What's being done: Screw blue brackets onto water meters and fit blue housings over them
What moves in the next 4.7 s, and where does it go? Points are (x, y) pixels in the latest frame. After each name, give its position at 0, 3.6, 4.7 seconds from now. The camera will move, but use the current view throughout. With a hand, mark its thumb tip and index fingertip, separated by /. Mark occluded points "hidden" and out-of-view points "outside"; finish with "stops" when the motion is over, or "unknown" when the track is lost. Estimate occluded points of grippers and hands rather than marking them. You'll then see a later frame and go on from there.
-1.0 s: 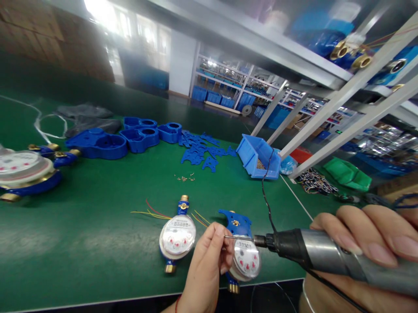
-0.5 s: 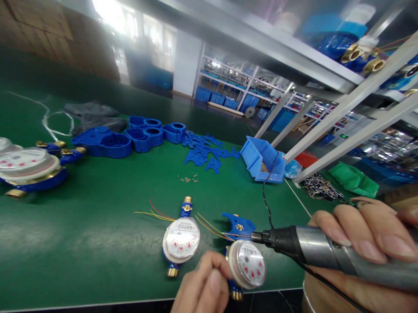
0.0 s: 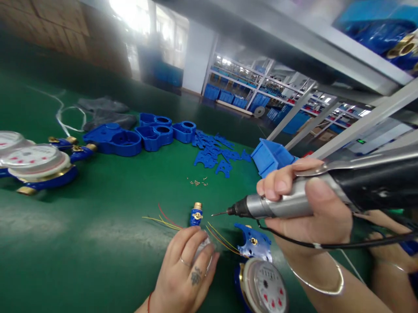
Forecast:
electric screwdriver: (327, 193) hidden (239, 172)
left hand: (212, 260)/(221, 247) (198, 205)/(187, 214) (211, 267)/(215, 268)

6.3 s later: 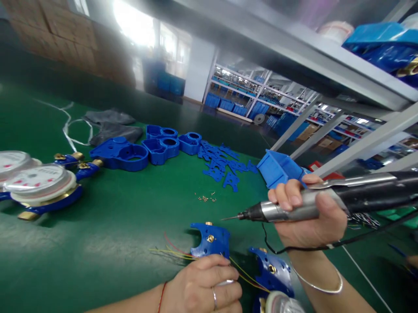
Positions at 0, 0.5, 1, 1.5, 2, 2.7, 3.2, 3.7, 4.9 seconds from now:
electric screwdriver: (327, 200) (273, 180) (297, 181) (329, 216) (329, 217) (330, 233) (289, 219) (276, 214) (246, 210)
water meter with white dial: (214, 283) (214, 283) (214, 282) (214, 282) (214, 282) (214, 282) (223, 288) (222, 289) (227, 289)
right hand: (315, 199)/(305, 186) (257, 177)/(256, 174) (283, 177)/(279, 173) (370, 203)/(337, 185) (368, 204)/(334, 186) (362, 219)/(329, 201) (284, 209)/(274, 197) (256, 209)/(251, 200) (225, 210)/(231, 198)

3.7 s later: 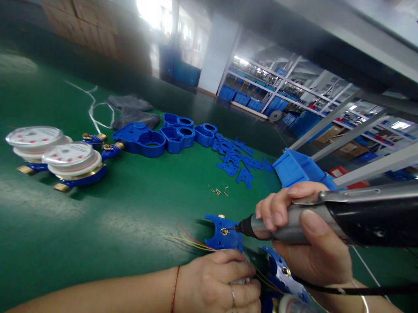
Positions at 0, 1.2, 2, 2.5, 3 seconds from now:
electric screwdriver: (336, 219) (299, 211) (341, 217) (343, 184) (270, 193)
water meter with white dial: (233, 282) (237, 282) (231, 282) (224, 280) (222, 272)
left hand: outside/(258, 307) outside/(255, 308) outside/(260, 306) outside (242, 304)/(261, 306)
right hand: (306, 211)/(297, 199) (264, 206)/(269, 194) (273, 228)/(266, 197) (322, 178)/(317, 178) (269, 196)/(272, 195)

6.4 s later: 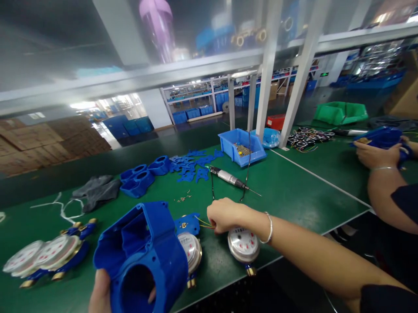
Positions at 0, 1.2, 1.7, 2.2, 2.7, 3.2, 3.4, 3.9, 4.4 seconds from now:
blue plastic housing: (140, 259) (185, 203) (222, 196) (178, 190) (135, 206) (161, 201) (174, 199) (187, 200) (197, 198)
red and yellow meter wires: (204, 223) (215, 208) (214, 220) (212, 233) (202, 230) (205, 216) (208, 207) (211, 212) (214, 208)
left hand: (107, 272)/(142, 257) (188, 205)/(175, 202) unknown
right hand: (218, 234)/(216, 230) (220, 221)/(215, 219) (221, 230)/(216, 225) (221, 199)/(216, 193) (220, 233)/(215, 218) (218, 231)/(210, 223) (218, 222)/(215, 223) (221, 220)/(211, 216) (216, 212)/(212, 213)

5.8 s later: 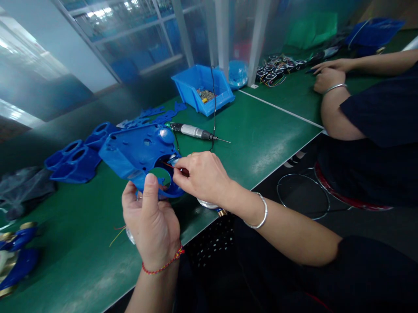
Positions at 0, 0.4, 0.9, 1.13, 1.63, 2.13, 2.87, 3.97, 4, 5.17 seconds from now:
blue plastic housing: (142, 158) (143, 159) (152, 163) (173, 161) (188, 163) (181, 169) (184, 170) (202, 180) (202, 180) (206, 176)
red and yellow meter wires: (171, 166) (179, 169) (183, 162) (180, 159) (175, 153) (174, 155) (173, 157) (181, 163) (182, 162) (185, 159)
left hand: (154, 173)/(149, 184) (156, 173)/(148, 183) (185, 183)/(146, 181) (198, 185)/(156, 179) (192, 196)/(179, 175) (168, 156)/(177, 154) (166, 153)/(171, 160) (173, 150)/(176, 159) (174, 150)/(176, 159) (186, 160)/(190, 162)
right hand: (176, 169)/(180, 174) (178, 168)/(181, 171) (180, 167)/(179, 170) (189, 167)/(186, 160) (199, 129)/(181, 145) (192, 141)/(184, 151) (199, 129)/(186, 147) (202, 140)/(194, 153) (202, 141)/(194, 153) (209, 146)/(199, 151)

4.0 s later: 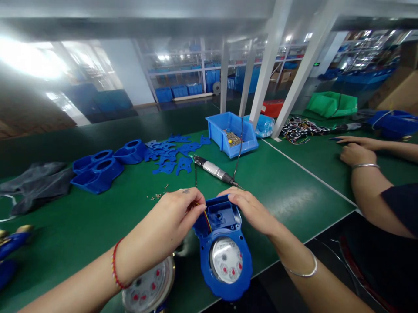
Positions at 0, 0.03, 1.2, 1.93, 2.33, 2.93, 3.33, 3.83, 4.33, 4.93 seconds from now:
blue plastic housing: (222, 243) (223, 243) (226, 238) (223, 240) (199, 240) (161, 240) (136, 239) (161, 231) (167, 231) (171, 230)
red and yellow meter wires: (208, 220) (208, 220) (208, 210) (203, 212) (197, 220) (188, 233) (191, 210) (190, 227) (183, 225) (187, 227)
left hand: (204, 204)/(203, 214) (204, 205)/(204, 214) (211, 215)/(212, 214) (231, 253)/(197, 216) unknown
right hand: (230, 195)/(217, 203) (230, 196)/(217, 203) (235, 201)/(222, 201) (235, 201)/(224, 202) (212, 183)/(197, 184) (209, 243)/(205, 238) (204, 223)/(198, 222) (205, 232)/(198, 235) (197, 233)/(199, 239) (201, 235)/(202, 240)

